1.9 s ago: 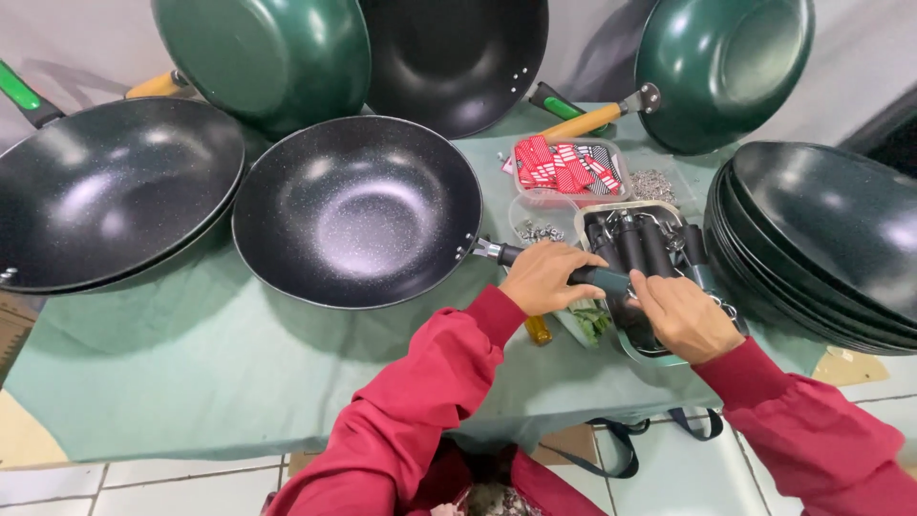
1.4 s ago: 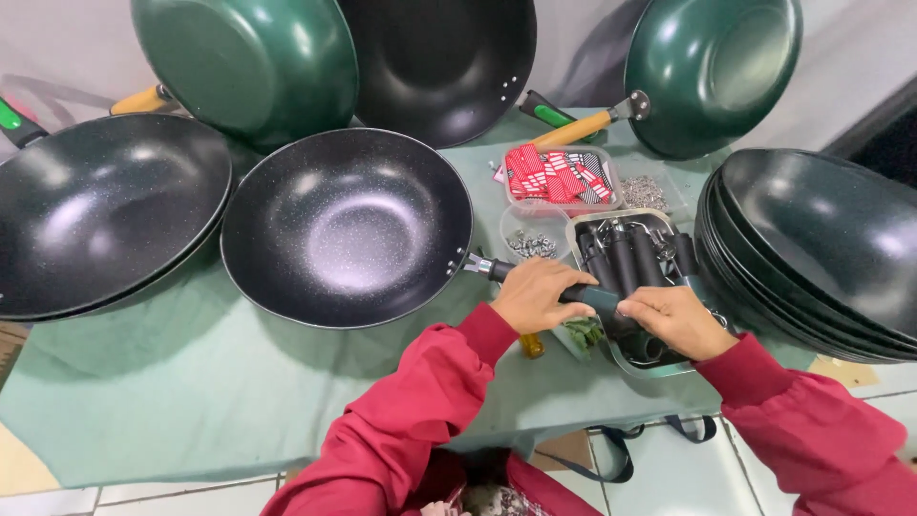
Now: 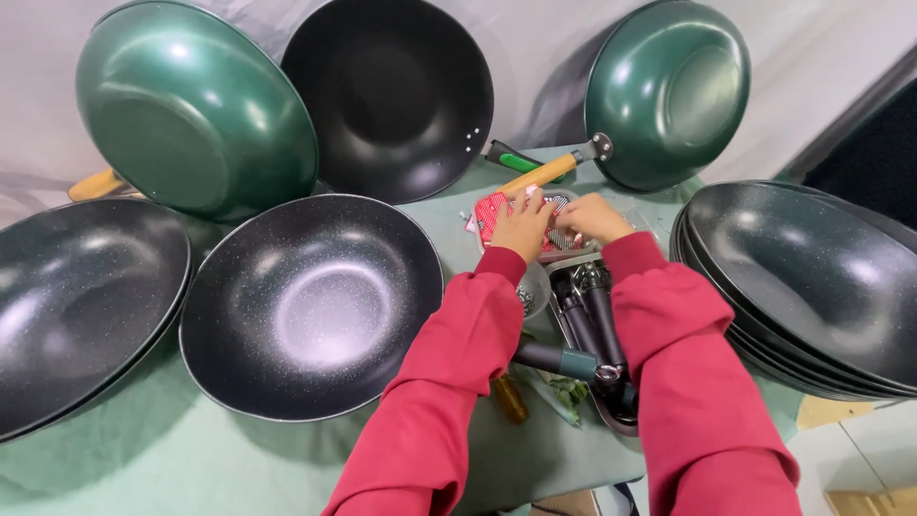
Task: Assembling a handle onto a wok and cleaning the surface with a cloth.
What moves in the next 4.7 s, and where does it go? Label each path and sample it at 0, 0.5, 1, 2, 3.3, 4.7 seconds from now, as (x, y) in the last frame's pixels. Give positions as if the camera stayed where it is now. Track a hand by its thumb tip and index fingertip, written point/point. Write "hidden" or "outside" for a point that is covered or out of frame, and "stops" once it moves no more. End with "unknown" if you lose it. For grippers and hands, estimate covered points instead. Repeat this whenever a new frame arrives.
red and white striped hang tag: (532, 192) (547, 209) (556, 244) (494, 401) (550, 251) (504, 348)
thin metal tag chain: hidden hidden hidden (561, 353) hidden (560, 322)
left hand: (540, 237)/(554, 205) (555, 217)/(548, 211) (552, 251)/(565, 240) (508, 388)/(522, 360) (555, 258)/(563, 241) (512, 328)/(521, 308)
right hand: (553, 222)/(556, 224) (606, 229)/(604, 227) (623, 216)/(623, 219) (573, 347)/(555, 343) (608, 227)/(607, 232) (569, 303)/(560, 301)

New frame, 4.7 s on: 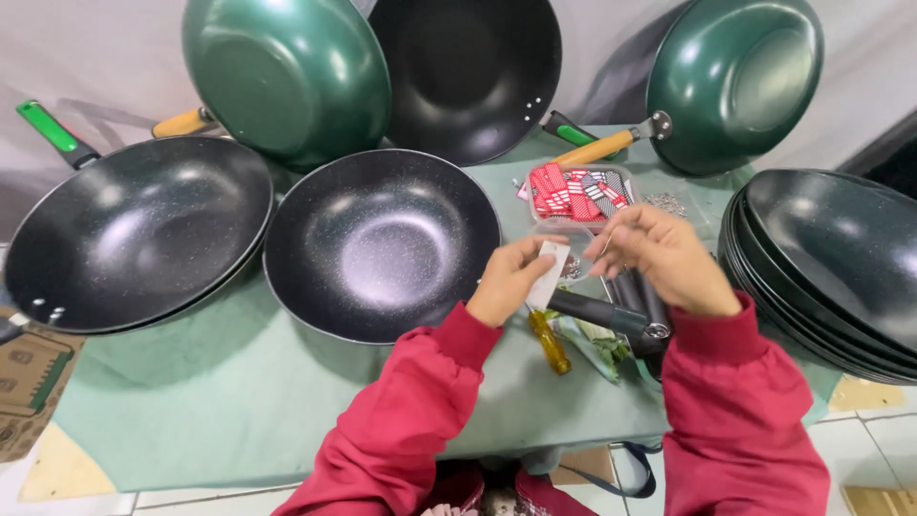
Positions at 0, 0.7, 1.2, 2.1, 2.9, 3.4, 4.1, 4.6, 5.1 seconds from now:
red and white striped hang tag: (546, 274) (517, 344) (516, 348) (514, 341) (527, 354) (523, 333) (537, 356) (567, 368) (616, 367)
thin metal tag chain: (603, 248) (534, 310) (533, 307) (529, 333) (529, 323) (533, 323) (539, 325) (572, 331) (633, 348)
left hand: (556, 256)/(566, 241) (532, 338)/(535, 305) (536, 346)/(527, 307) (525, 334)/(522, 304) (527, 342)/(531, 318) (525, 341)/(531, 314) (529, 335)/(536, 321) (569, 338)/(566, 331) (605, 340)/(601, 339)
right hand: (613, 231)/(605, 230) (561, 308)/(555, 304) (550, 319)/(544, 311) (535, 334)/(533, 331) (533, 323)/(535, 322) (536, 323)/(535, 323) (543, 330)/(542, 328) (580, 336)/(576, 330) (655, 364)/(654, 352)

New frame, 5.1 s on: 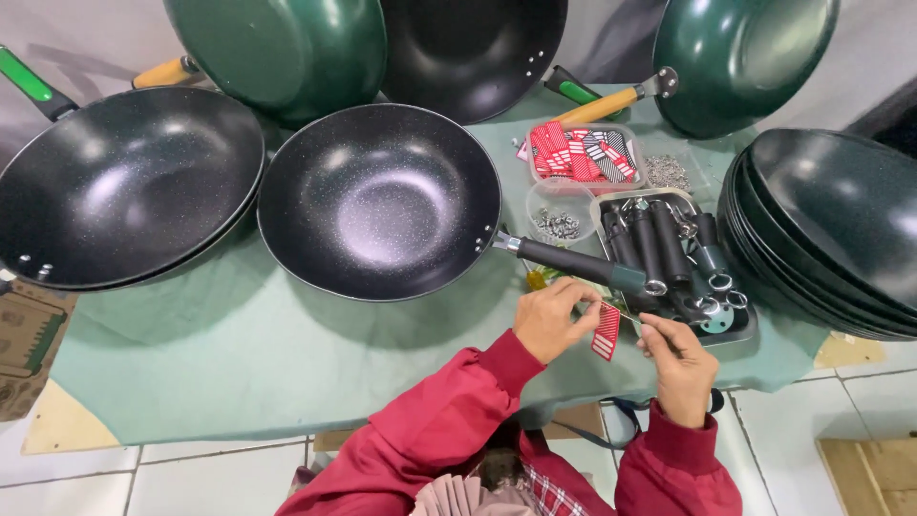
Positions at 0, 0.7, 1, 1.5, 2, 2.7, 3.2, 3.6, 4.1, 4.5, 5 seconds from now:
red and white striped hang tag: (606, 331) (614, 316) (624, 325) (630, 319) (622, 326) (626, 318) (635, 304) (643, 293) (616, 315) (630, 307) (636, 312)
thin metal tag chain: (623, 312) (632, 300) (636, 295) (643, 289) hidden hidden (662, 284) (661, 283) stops
left hand: (596, 305)/(592, 304) (609, 315)/(603, 316) (621, 307)/(615, 306) (630, 298)/(622, 297) (636, 292)/(633, 287) (635, 284)/(631, 282) (653, 281)/(649, 276) (651, 272)/(655, 272) (649, 277)/(667, 273) (651, 276)/(662, 236) (645, 278)/(653, 231)
right hand: (645, 327)/(644, 316) (652, 287)/(676, 273) (660, 279)/(672, 269) (657, 281)/(655, 263) (655, 286)/(672, 269) (663, 274)/(664, 267) (672, 287)/(688, 265) (672, 291)/(694, 260) (668, 283)/(708, 254) (662, 279)/(708, 258) (654, 278)/(673, 266)

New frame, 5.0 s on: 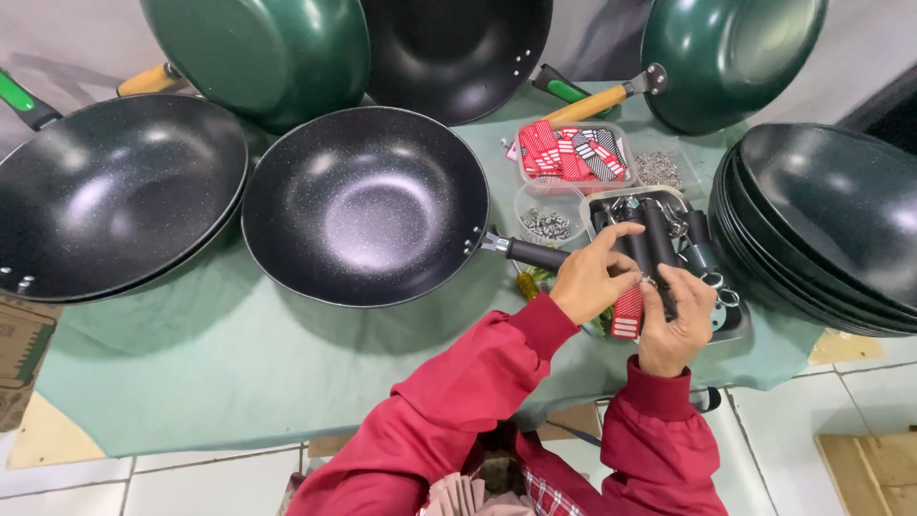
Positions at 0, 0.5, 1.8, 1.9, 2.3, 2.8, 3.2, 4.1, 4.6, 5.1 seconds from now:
red and white striped hang tag: (628, 312) (621, 312) (610, 325) (608, 322) (610, 311) (613, 321) (613, 321) (613, 321) hidden hidden
thin metal tag chain: (645, 281) (642, 276) hidden hidden hidden hidden hidden (628, 298) hidden hidden
green patterned cloth: (596, 324) (596, 324) (596, 324) (596, 324) (596, 324) (596, 324) (539, 292) (581, 347) (590, 324) (630, 356)
yellow-handled screwdriver: (527, 287) (527, 287) (527, 287) (527, 287) (527, 287) (527, 287) (527, 287) (568, 386) (576, 338) hidden
left hand: (635, 278)/(642, 230) (630, 275)/(641, 223) (633, 270)/(650, 216) (633, 269)/(653, 219) (633, 264)/(650, 223) (534, 274)/(543, 262) (538, 296)/(531, 273) (570, 349)/(575, 339) (577, 322)/(570, 304) (580, 308)/(583, 287)
right hand: (644, 279)/(663, 266) (646, 275)/(652, 275) (647, 266)/(646, 269) (644, 266)/(645, 270) (642, 269)/(644, 271) (586, 308)/(569, 305) (564, 299)/(554, 274) (564, 365)/(581, 343) (596, 319)/(590, 313) (643, 321)/(642, 309)

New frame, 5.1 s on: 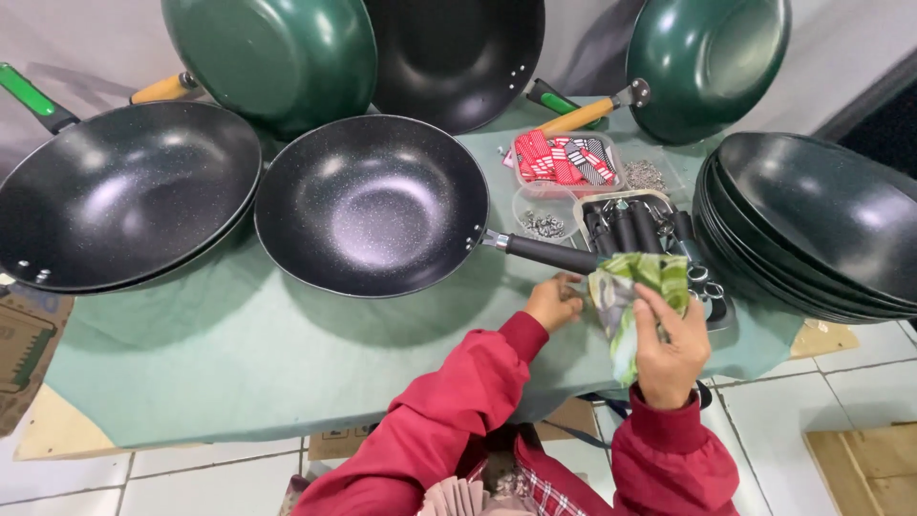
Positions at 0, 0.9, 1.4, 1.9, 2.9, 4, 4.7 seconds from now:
green patterned cloth: (639, 298) (577, 238) (533, 223) (540, 224) (562, 243) (542, 221) (537, 220)
left hand: (579, 302)/(581, 282) (500, 234)/(510, 227) (504, 232)/(500, 240) (504, 234)/(509, 225) (505, 235)/(511, 230) stops
right hand: (642, 302)/(641, 290) (563, 249)/(565, 239) (509, 235)/(516, 221) (513, 237)/(525, 225) (544, 258)/(547, 246) (523, 234)/(533, 239) (510, 230)/(516, 227)

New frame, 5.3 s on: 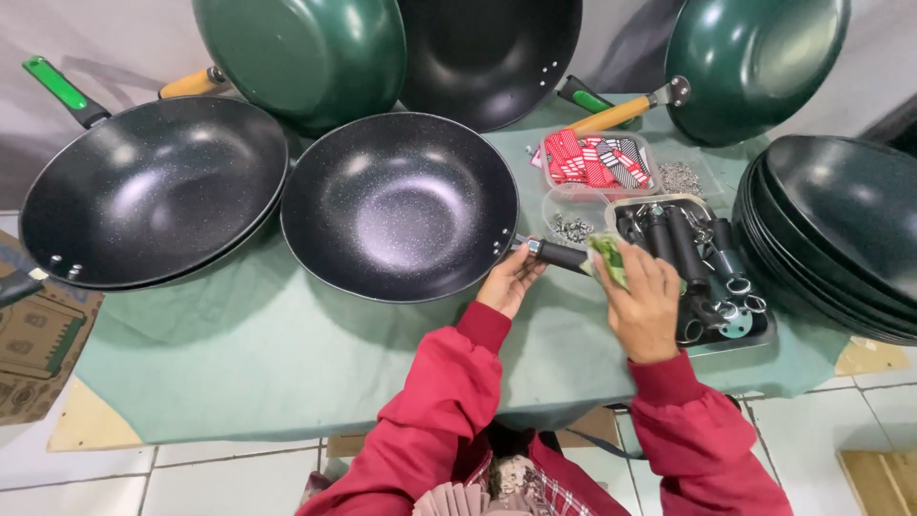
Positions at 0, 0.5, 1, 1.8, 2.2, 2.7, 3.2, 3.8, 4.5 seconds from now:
green patterned cloth: (610, 259) (605, 258) (558, 236) (560, 240) (617, 256) (580, 255) (564, 235) (589, 229) (615, 237)
right hand: (610, 277)/(594, 258) (590, 282)/(587, 258) (528, 263)/(540, 235) (537, 256)/(538, 240) (605, 274)/(603, 261) (559, 273)/(567, 263) (542, 253)/(551, 241) (572, 236)/(586, 247) (589, 248)/(609, 254)

